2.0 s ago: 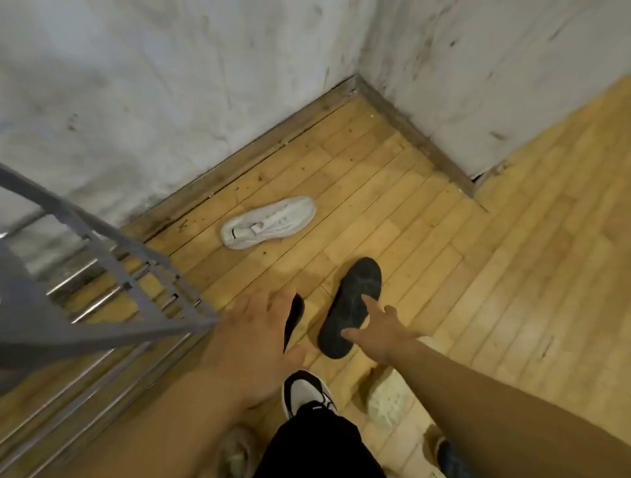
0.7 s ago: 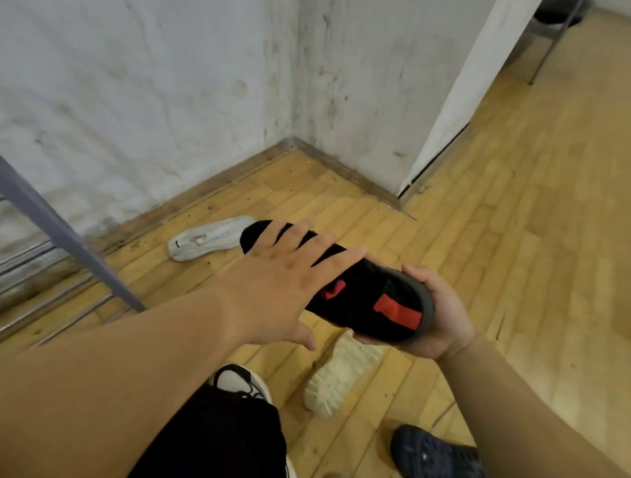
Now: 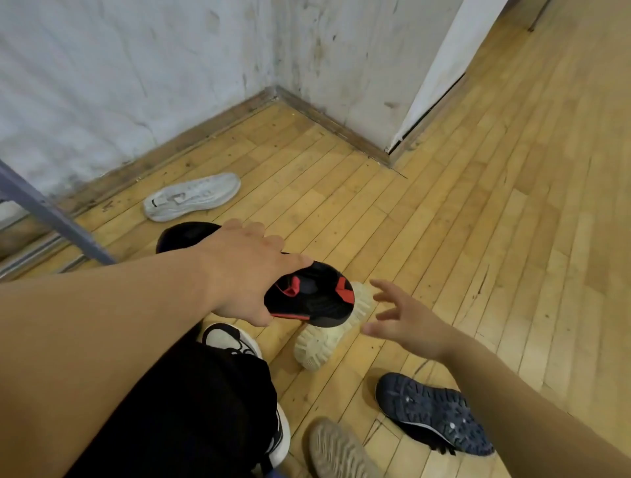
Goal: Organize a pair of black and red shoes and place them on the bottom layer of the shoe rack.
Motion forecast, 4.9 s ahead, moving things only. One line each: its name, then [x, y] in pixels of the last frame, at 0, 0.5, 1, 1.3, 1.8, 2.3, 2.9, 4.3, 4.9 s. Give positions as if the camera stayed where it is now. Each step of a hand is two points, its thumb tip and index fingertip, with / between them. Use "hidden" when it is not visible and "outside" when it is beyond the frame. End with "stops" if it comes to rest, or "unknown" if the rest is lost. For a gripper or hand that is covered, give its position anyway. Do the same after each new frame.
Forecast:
black and red shoe: [271, 279] [260, 289] [259, 282] [247, 283] [220, 305] outside hidden hidden hidden
black and green shoe: [434, 414] [435, 405] [398, 376] [384, 375] [392, 354] [392, 354] hidden hidden hidden
left hand: [279, 317]/[314, 250] [268, 330]/[300, 262] [269, 321]/[295, 255] [259, 323]/[285, 257] [228, 351]/[255, 280] outside unknown
right hand: [357, 329]/[368, 278] [390, 410]/[378, 371] [383, 357]/[374, 315] [338, 346]/[343, 301] [311, 401]/[320, 364] [11, 276]/outside unknown

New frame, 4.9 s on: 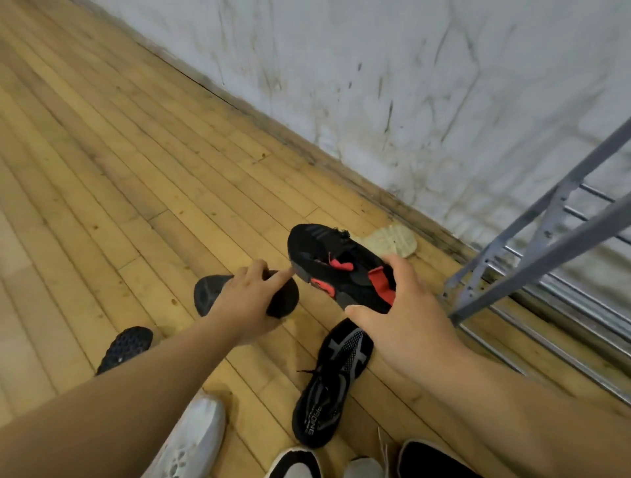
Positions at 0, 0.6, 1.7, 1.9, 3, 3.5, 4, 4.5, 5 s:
black and red shoe: [343, 268] hidden hidden outside outside outside stops
black and red shoe: [246, 295] hidden outside outside outside outside outside outside outside

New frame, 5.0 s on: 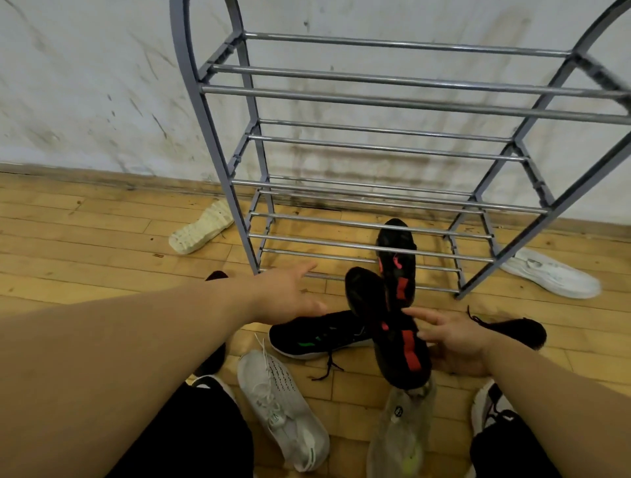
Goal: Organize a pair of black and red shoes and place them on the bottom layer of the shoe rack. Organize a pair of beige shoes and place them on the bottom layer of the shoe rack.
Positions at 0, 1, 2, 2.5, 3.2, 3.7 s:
black and red shoe: [396, 262] [431, 251] [434, 243] [441, 260] [445, 264] [445, 264]
black and red shoe: [387, 327] [396, 257] [401, 244] [405, 258] stops
left hand: [330, 307]/[319, 258] [406, 306]/[397, 265] [405, 284]/[395, 251] [408, 297]/[401, 263] [412, 302]/[405, 267] [373, 397]/[370, 364]
right hand: [417, 337]/[399, 312] [426, 281]/[437, 269] [427, 282]/[441, 257] [429, 302]/[446, 274] [440, 319]/[462, 298] [404, 362]/[417, 347]

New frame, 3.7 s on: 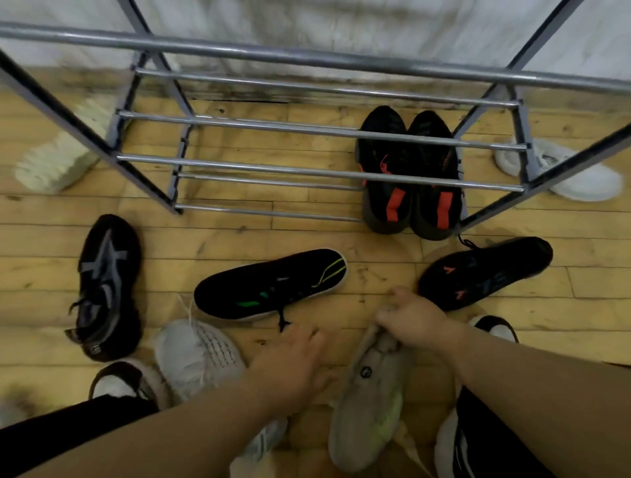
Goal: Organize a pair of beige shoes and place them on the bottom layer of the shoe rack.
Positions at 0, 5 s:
right hand: [376, 313]/[392, 287] outside/[573, 453]

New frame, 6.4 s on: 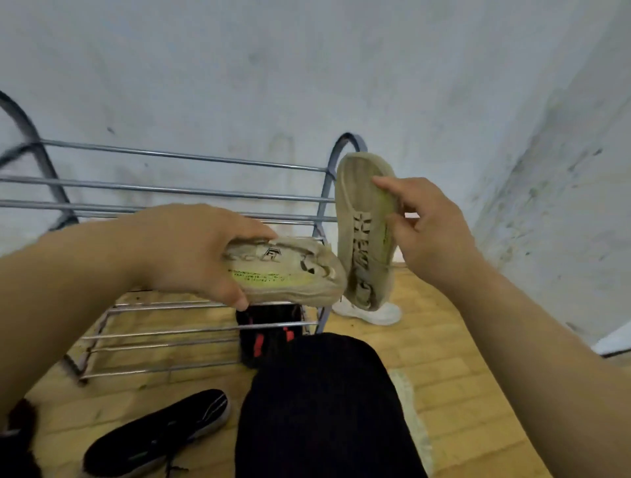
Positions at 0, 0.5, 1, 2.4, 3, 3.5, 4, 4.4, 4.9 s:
beige sneaker: [268, 271] [154, 340] [159, 357] [188, 361] [191, 366] [183, 361] [193, 360] [195, 360] [214, 346]
beige sneaker: [366, 232] [252, 278] [275, 367] [272, 325] [268, 322] [265, 304] [282, 285] [294, 283] [296, 285]
left hand: [252, 309]/[283, 227] [85, 386]/[145, 301] [102, 393]/[153, 321] [160, 366]/[187, 320] [162, 379]/[190, 327] [149, 372]/[175, 323] [160, 374]/[188, 323] [164, 374]/[191, 324] [175, 365]/[199, 316]
right hand: [395, 217]/[379, 180] [263, 245]/[231, 219] [271, 322]/[248, 310] [263, 288]/[269, 278] [240, 329]/[268, 286] [241, 303]/[265, 294] [275, 306]/[287, 282] [294, 307]/[285, 277] [229, 375]/[210, 312]

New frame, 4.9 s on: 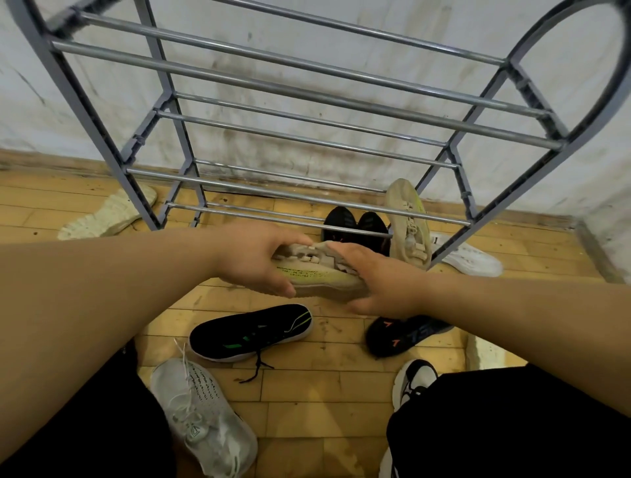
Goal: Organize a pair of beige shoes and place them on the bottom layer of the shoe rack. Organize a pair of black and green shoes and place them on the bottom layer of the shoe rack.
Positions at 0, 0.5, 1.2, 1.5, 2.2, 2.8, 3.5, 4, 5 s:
black and green shoe: [250, 332] [250, 332] [250, 332] [250, 332] [250, 332] [254, 331] outside outside outside
beige sneaker: [311, 269] [343, 228] [367, 220] [373, 222] [372, 225] [372, 225] hidden hidden hidden
left hand: [297, 292]/[317, 241] [280, 279]/[287, 219] [256, 273]/[260, 227] [259, 277]/[264, 231] [220, 316]/[224, 262] [78, 342]/[104, 288] outside outside outside
right hand: [343, 311]/[326, 239] [352, 266]/[356, 222] [347, 238]/[341, 217] [361, 250]/[356, 232] [294, 335]/[283, 309] [272, 342]/[244, 307] outside outside outside

